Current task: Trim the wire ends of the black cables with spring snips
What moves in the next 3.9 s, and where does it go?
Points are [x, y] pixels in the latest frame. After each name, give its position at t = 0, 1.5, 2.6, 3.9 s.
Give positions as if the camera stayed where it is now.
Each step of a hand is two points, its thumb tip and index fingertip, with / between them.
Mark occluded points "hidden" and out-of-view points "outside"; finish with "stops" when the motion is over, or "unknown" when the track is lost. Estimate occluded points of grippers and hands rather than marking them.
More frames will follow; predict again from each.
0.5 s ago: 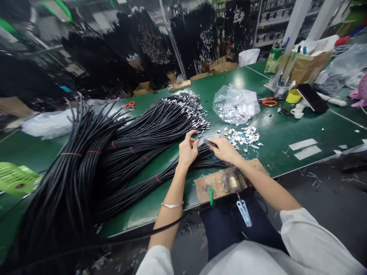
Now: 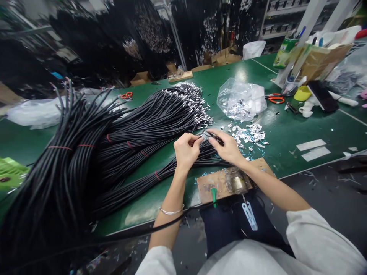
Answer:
black spring snips: [216, 138] [215, 142] [217, 146] [220, 141]
black cable: [192, 144] [194, 142] [194, 156] [195, 148]
left hand: [201, 138]/[200, 140] [205, 139]/[204, 140] [204, 149]/[200, 159] [208, 144]/[207, 152]
right hand: [210, 139]/[206, 131] [208, 140]/[203, 135] [206, 148]/[200, 147] [213, 142]/[209, 142]

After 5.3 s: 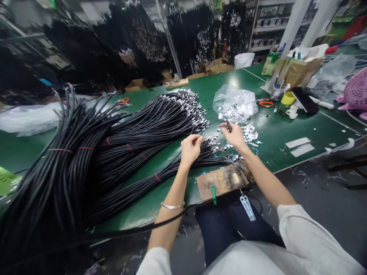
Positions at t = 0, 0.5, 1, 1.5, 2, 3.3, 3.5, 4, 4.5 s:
black spring snips: [229, 127] [220, 138] [218, 138] [220, 136] [223, 131] [213, 132] [218, 138] stops
left hand: [203, 138]/[205, 141] [207, 141]/[208, 146] [209, 140]/[206, 143] [208, 143]/[207, 144] [211, 145]/[205, 148] [201, 137]/[199, 142] [202, 138]/[200, 142] [203, 138]/[201, 143] [203, 136]/[204, 144]
right hand: [221, 127]/[219, 128] [212, 137]/[210, 139] [212, 138]/[209, 138] [211, 138]/[212, 143] [211, 140]/[211, 141] [212, 133]/[209, 129] [210, 137]/[205, 136] stops

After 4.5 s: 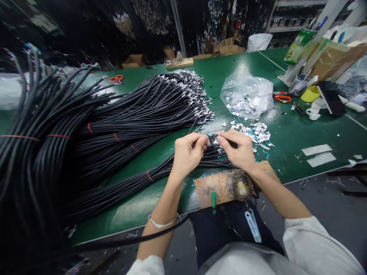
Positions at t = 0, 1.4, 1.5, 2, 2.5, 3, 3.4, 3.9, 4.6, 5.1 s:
black spring snips: [230, 143] [230, 129] [243, 127] [222, 137] [232, 131] [257, 122] [235, 134] [229, 139] [225, 143] [228, 143]
black cable: [195, 144] [202, 146] [200, 145] [204, 147] [201, 144] [201, 146] [198, 144] stops
left hand: [208, 136]/[209, 146] [215, 140]/[213, 150] [214, 141]/[213, 148] [217, 142]/[213, 154] [216, 143]/[212, 147] [216, 139]/[212, 153] [215, 139]/[211, 145] [214, 137]/[211, 148] [213, 138]/[210, 146] [213, 141]/[209, 143]
right hand: [218, 138]/[213, 136] [230, 129]/[227, 129] [234, 123]/[232, 128] [217, 139]/[219, 142] [215, 136]/[220, 139] [243, 120]/[240, 125] [219, 136]/[218, 137] [220, 138]/[218, 139] [217, 143]/[213, 139] [218, 143]/[215, 141]

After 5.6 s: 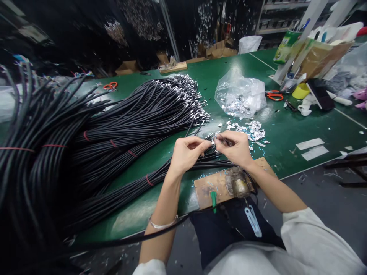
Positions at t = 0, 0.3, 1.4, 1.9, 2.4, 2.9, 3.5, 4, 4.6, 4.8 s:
black spring snips: [225, 141] [228, 136] [225, 142] [225, 141] [226, 141] [227, 138] [224, 132] [229, 135] [229, 132] [231, 130]
black cable: hidden hidden [191, 149] [193, 148] [192, 147] [193, 145] [197, 145] stops
left hand: [213, 143]/[210, 148] [215, 148]/[207, 152] [203, 141]/[200, 147] [202, 141]/[200, 148] [203, 138]/[205, 146] [207, 136]/[206, 148] [212, 142]/[209, 144] [211, 142]/[211, 147] [211, 141]/[209, 143] [211, 140]/[209, 143]
right hand: [217, 141]/[214, 143] [214, 143]/[213, 145] [213, 140]/[205, 139] [212, 139]/[205, 137] [214, 138]/[207, 135] [213, 139]/[213, 136] [212, 141]/[215, 140] [225, 129]/[226, 133] [214, 135]/[218, 137] [215, 134]/[215, 135]

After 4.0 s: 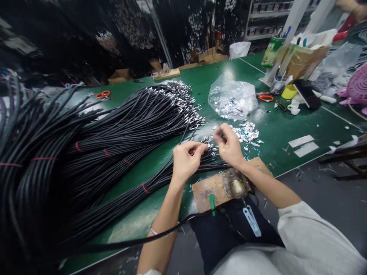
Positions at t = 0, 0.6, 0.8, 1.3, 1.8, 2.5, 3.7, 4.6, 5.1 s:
black spring snips: [222, 137] [223, 134] [225, 133] [221, 134] [228, 138] [219, 141] [226, 137] [222, 142] [219, 144]
right hand: [218, 132]/[220, 136] [208, 138]/[212, 140] [209, 137]/[209, 138] [208, 140]/[211, 143] [220, 135]/[216, 137] [213, 145]/[213, 146] [213, 135]/[211, 136] [211, 142]/[207, 140] [209, 145]/[205, 142]

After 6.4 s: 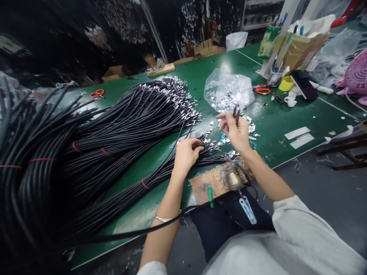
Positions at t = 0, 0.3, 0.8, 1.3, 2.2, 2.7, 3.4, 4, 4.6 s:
black spring snips: [236, 116] [213, 115] [217, 128] [220, 130] [213, 134] [221, 135] [216, 143] [222, 120] [217, 132]
black cable: hidden [191, 139] [187, 142] [185, 143] [184, 143] [191, 144] [194, 145] [198, 140] [190, 143]
left hand: [203, 146]/[203, 145] [198, 138]/[199, 135] [198, 139]/[198, 127] [195, 135]/[199, 135] [196, 135]/[194, 134] [200, 137]/[197, 154] [204, 138]/[203, 143] [205, 143]/[207, 149] [200, 136]/[204, 143]
right hand: [227, 112]/[216, 118] [202, 111]/[200, 120] [204, 128]/[196, 125] [202, 133]/[194, 129] [202, 133]/[196, 130] [208, 138]/[197, 133] [208, 141]/[202, 138] [210, 132]/[206, 129] [204, 133]/[201, 133]

